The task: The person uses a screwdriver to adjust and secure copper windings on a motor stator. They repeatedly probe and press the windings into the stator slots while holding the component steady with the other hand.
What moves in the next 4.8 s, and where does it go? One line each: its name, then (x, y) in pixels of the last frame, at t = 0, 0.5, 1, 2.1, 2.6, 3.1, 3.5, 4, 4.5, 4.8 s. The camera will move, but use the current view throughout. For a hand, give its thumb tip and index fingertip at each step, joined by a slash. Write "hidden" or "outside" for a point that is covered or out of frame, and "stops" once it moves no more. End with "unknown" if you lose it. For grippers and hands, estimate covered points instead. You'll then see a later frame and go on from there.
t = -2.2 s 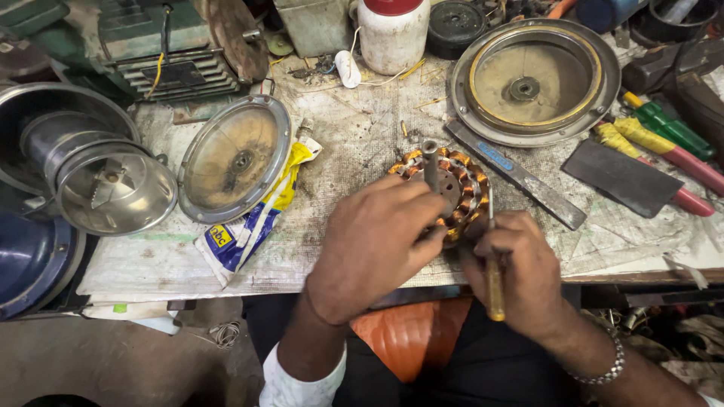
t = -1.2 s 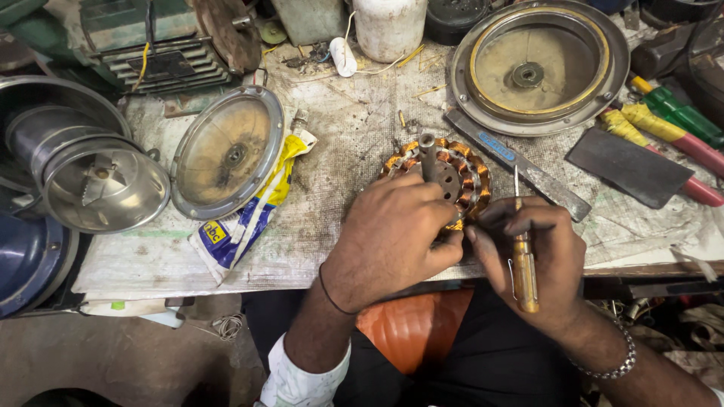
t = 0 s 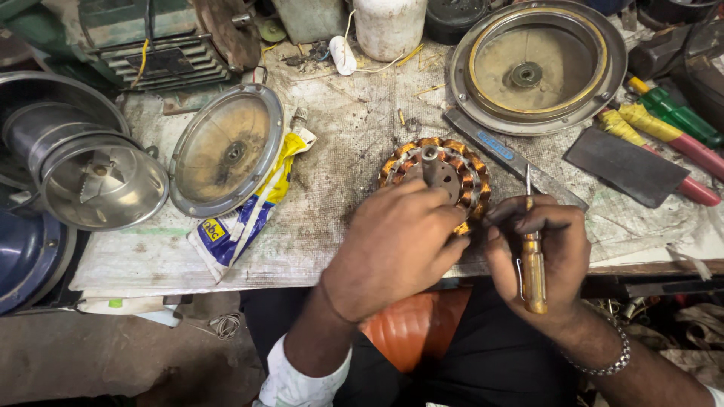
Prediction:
yellow-handled screwdriver: (532, 249) (515, 249) (511, 246) (513, 248) (520, 250) (502, 254) (521, 246) (519, 246) (505, 270) (500, 269)
left hand: (463, 246)/(454, 224) (433, 250)/(428, 224) (437, 248)/(425, 237) (444, 236)/(438, 231) (455, 260)/(449, 228) (443, 244)/(448, 231) (450, 254)/(452, 222) (451, 250)/(454, 228) (442, 246)/(452, 226) (441, 245)/(454, 224)
right hand: (490, 232)/(526, 222) (476, 242)/(504, 226) (471, 238)/(499, 221) (475, 238)/(505, 222) (481, 237)/(513, 223) (467, 243)/(494, 228) (484, 237)/(512, 223) (482, 238)/(512, 223) (464, 255)/(492, 245) (456, 253)/(491, 249)

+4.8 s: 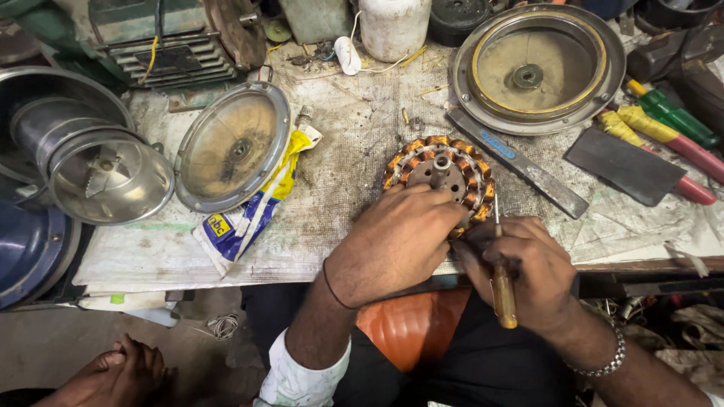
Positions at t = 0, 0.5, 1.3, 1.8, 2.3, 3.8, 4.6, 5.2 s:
yellow-handled screwdriver: (501, 267) (524, 271) (571, 228) (578, 226) (585, 226) (549, 224) (538, 223) (547, 221)
left hand: (443, 243)/(456, 223) (449, 244)/(461, 211) (434, 239)/(439, 204) (437, 239)/(439, 203) (437, 238)/(441, 202) (427, 232)/(428, 170) (422, 239)/(409, 128) (427, 242)/(402, 125)
right hand: (458, 251)/(492, 247) (477, 251)/(512, 244) (519, 209)/(562, 208) (537, 201)/(567, 205) (535, 204)/(576, 203) (493, 226)/(536, 199) (474, 239)/(529, 198) (487, 228)/(542, 193)

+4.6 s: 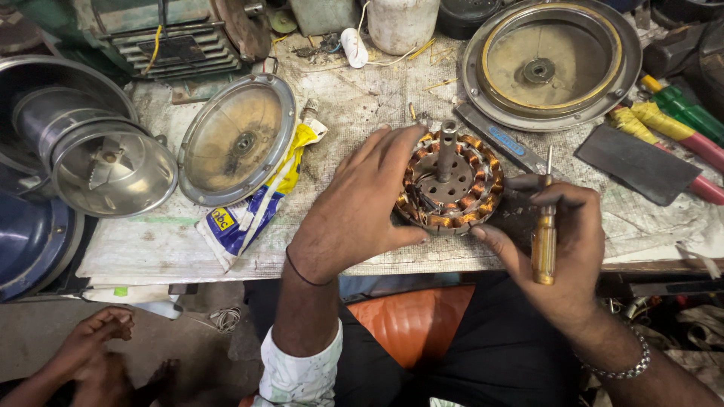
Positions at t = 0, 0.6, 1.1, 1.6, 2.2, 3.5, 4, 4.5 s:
yellow-handled screwdriver: (545, 222) (555, 220) (556, 215) (540, 235) (521, 241) (511, 257) (507, 263) (502, 266)
left hand: (427, 236)/(416, 122) (432, 239)/(409, 119) (437, 247)/(412, 126) (440, 240)/(413, 126) (444, 240)/(425, 152) (465, 235)/(457, 222) (466, 245)/(458, 230) (463, 239)/(459, 217)
right hand: (479, 236)/(537, 196) (492, 225)/(550, 191) (499, 217)/(549, 185) (485, 229)/(533, 207) (478, 228)/(507, 219) (475, 239)/(501, 234) (480, 244)/(501, 240) (480, 241)/(496, 242)

